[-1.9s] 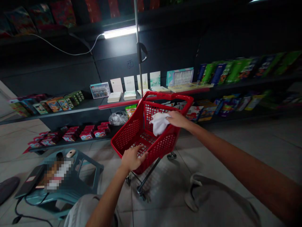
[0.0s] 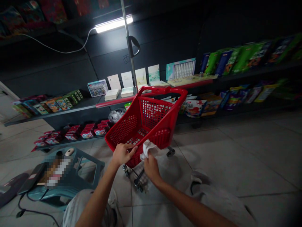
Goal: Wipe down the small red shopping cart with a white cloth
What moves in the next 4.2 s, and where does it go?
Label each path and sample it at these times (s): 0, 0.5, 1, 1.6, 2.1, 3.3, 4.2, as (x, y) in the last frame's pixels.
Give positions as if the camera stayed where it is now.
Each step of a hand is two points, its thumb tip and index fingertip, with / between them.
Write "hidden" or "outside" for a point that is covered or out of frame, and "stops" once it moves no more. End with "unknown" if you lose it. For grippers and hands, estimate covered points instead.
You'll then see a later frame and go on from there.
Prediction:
small red shopping cart: (145, 126) (146, 126) (146, 125) (144, 125) (143, 125) (141, 123) (137, 128)
white cloth: hidden (157, 144) (150, 149) (187, 125) (173, 134) (154, 151) (181, 125)
left hand: (136, 147)/(138, 147) (137, 147)/(138, 148) (134, 147)/(136, 147) (134, 143)/(131, 147) (136, 142)/(132, 146) (128, 142)/(125, 147) (117, 143)/(113, 149)

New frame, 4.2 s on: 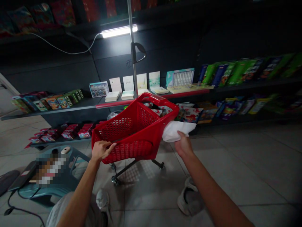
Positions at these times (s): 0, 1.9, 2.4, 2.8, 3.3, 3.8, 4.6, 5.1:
small red shopping cart: (134, 131) (137, 132) (137, 133) (139, 132) (140, 132) (141, 132) (140, 133) (135, 130)
white cloth: (177, 131) (137, 138) (133, 141) (129, 143) (132, 149) (142, 148) (183, 137) (148, 140)
left hand: (114, 144)/(110, 150) (127, 163)/(131, 151) (114, 156)/(122, 152) (112, 160)/(121, 144) (116, 162)/(122, 140) (122, 162)/(127, 148) (114, 157)/(121, 147) (114, 157)/(121, 145)
right hand: (176, 131)/(177, 127) (136, 156)/(130, 147) unknown

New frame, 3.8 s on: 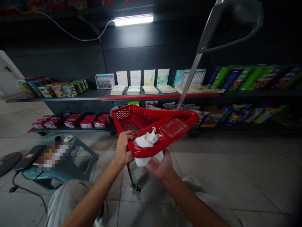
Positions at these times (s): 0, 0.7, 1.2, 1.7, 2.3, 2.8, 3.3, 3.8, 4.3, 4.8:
small red shopping cart: (150, 127) (148, 129) (144, 125) (143, 126) (138, 132) (136, 131) (135, 129) (131, 130) (127, 129) (126, 129)
white cloth: (148, 144) (191, 137) (159, 136) (152, 138) (187, 136) (191, 131) (182, 125) (169, 117) (140, 130) (132, 134)
left hand: (129, 155)/(134, 142) (121, 150)/(127, 140) (121, 149)/(128, 138) (118, 136)/(124, 142) (100, 133)/(109, 135) (97, 131)/(105, 122) (148, 160)/(157, 144) (140, 148)/(143, 142) (118, 147)/(123, 141) (85, 137)/(99, 136)
right hand: (156, 141)/(149, 137) (198, 136)/(194, 131) (147, 159)/(141, 142) (148, 158)/(144, 143) (191, 142)/(182, 132) (198, 129)/(195, 131) unknown

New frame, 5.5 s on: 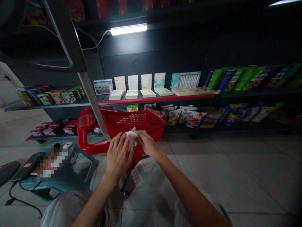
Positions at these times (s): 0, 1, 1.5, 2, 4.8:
small red shopping cart: (123, 132) (123, 132) (128, 129) (128, 128) (131, 131)
white cloth: (132, 137) (159, 135) (147, 140) (134, 144) hidden
left hand: (131, 146)/(132, 134) (117, 135)/(118, 133) (132, 140)/(130, 132) (129, 138)/(131, 131) (129, 140)/(131, 133)
right hand: (137, 138)/(132, 132) (155, 136)/(157, 139) unknown

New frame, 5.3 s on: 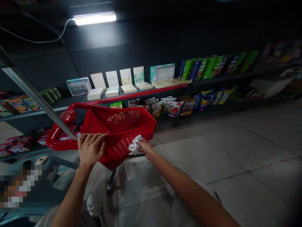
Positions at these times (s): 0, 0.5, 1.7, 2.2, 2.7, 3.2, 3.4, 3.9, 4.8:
small red shopping cart: (112, 132) (111, 132) (106, 130) (103, 132) (104, 131) (103, 132) (104, 134) (107, 138) (121, 144)
white cloth: (136, 145) (162, 123) (152, 131) (147, 132) (146, 135) (146, 127) (140, 130) (138, 132) (139, 128)
left hand: (104, 140)/(107, 134) (103, 137)/(102, 136) (124, 144)/(123, 141) (115, 141)/(112, 147) (112, 144)/(104, 136) (109, 146)/(98, 138) (106, 150)/(95, 140) (103, 155)/(94, 142) (100, 162)/(102, 145)
right hand: (138, 141)/(138, 140) (162, 126)/(160, 124) (149, 135)/(150, 132) (146, 134)/(146, 132) (146, 134)/(145, 133) (147, 130)/(146, 126) (142, 133)/(142, 126) (140, 135)/(138, 127) (140, 130)/(139, 120)

